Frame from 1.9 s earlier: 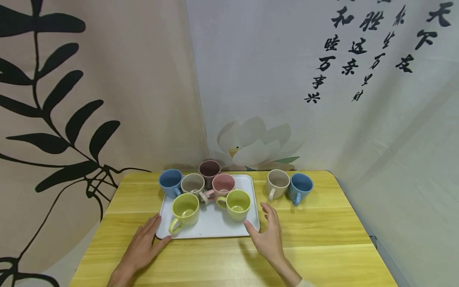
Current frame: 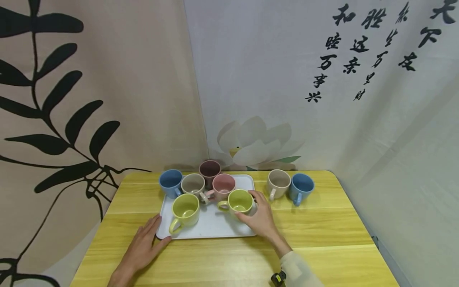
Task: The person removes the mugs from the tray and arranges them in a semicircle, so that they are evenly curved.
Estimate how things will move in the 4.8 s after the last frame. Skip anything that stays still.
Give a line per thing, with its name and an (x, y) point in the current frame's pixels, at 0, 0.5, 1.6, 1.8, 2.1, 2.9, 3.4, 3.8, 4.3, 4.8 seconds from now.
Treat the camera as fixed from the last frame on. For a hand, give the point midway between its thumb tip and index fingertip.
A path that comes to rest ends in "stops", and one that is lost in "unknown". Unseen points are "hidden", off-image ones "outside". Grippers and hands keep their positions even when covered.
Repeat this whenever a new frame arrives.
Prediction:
yellow-green mug: (240, 203) (242, 204) (247, 213) stops
left hand: (161, 226) (161, 226) (163, 242) stops
right hand: (237, 202) (240, 200) (246, 228) (240, 232) (229, 234) (220, 228) (219, 230) (224, 232) (236, 232) (244, 232)

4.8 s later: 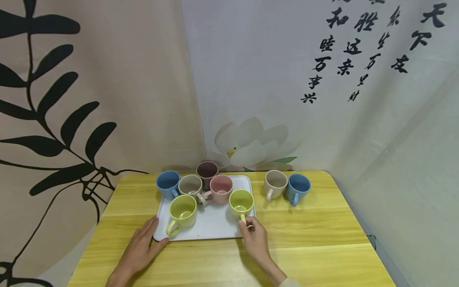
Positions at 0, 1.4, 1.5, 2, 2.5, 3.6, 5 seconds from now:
yellow-green mug: (241, 204) (246, 203) (249, 203) (267, 201) (288, 196) (331, 194) (323, 197)
right hand: (235, 223) (248, 220) (251, 220) (270, 220) (292, 215) (332, 213) (323, 212)

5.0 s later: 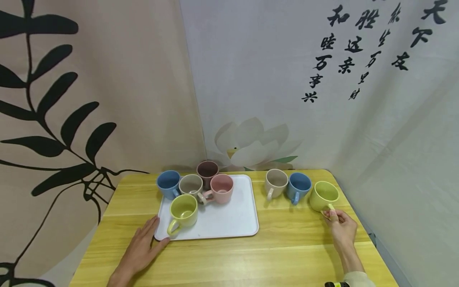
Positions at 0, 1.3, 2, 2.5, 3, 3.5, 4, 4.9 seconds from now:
right hand: (324, 211) (314, 207) (309, 206) (308, 205) (308, 206) (308, 209) (259, 213) (189, 236)

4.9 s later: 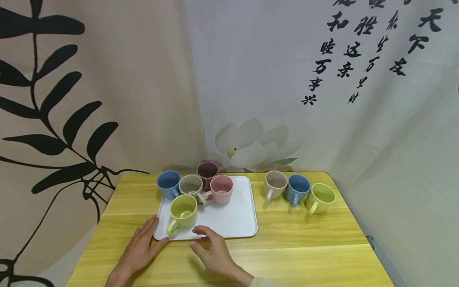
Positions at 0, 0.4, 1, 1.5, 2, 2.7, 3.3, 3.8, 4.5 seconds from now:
yellow-green mug: (184, 212) (184, 212) (184, 212) (184, 212) (186, 213) (187, 213) (189, 214) (198, 215) (251, 205)
right hand: (188, 235) (174, 239) (166, 237) (172, 236) (182, 231) (188, 230) (193, 230) (204, 231) (256, 223)

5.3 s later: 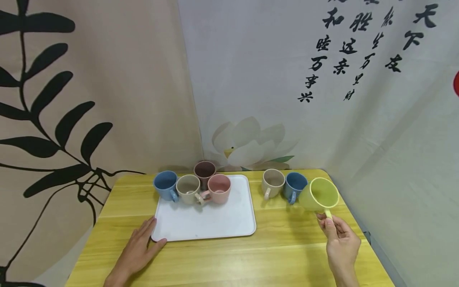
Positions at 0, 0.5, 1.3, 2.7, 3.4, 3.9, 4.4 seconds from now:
yellow-green mug: (320, 195) (352, 199) (346, 209) (343, 206) stops
right hand: (320, 217) (346, 218) (339, 223) (329, 215) (328, 214) (327, 214) (332, 216)

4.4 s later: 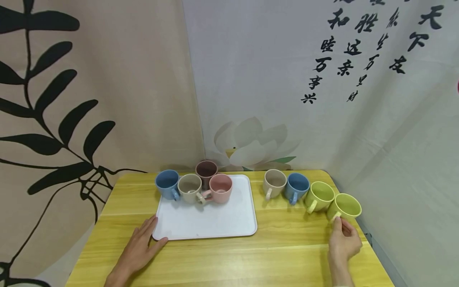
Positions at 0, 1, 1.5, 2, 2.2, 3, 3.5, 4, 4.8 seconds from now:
right hand: (334, 218) (231, 212) (206, 205) (200, 201) (200, 201) (201, 202) (211, 202) (220, 201) (227, 202)

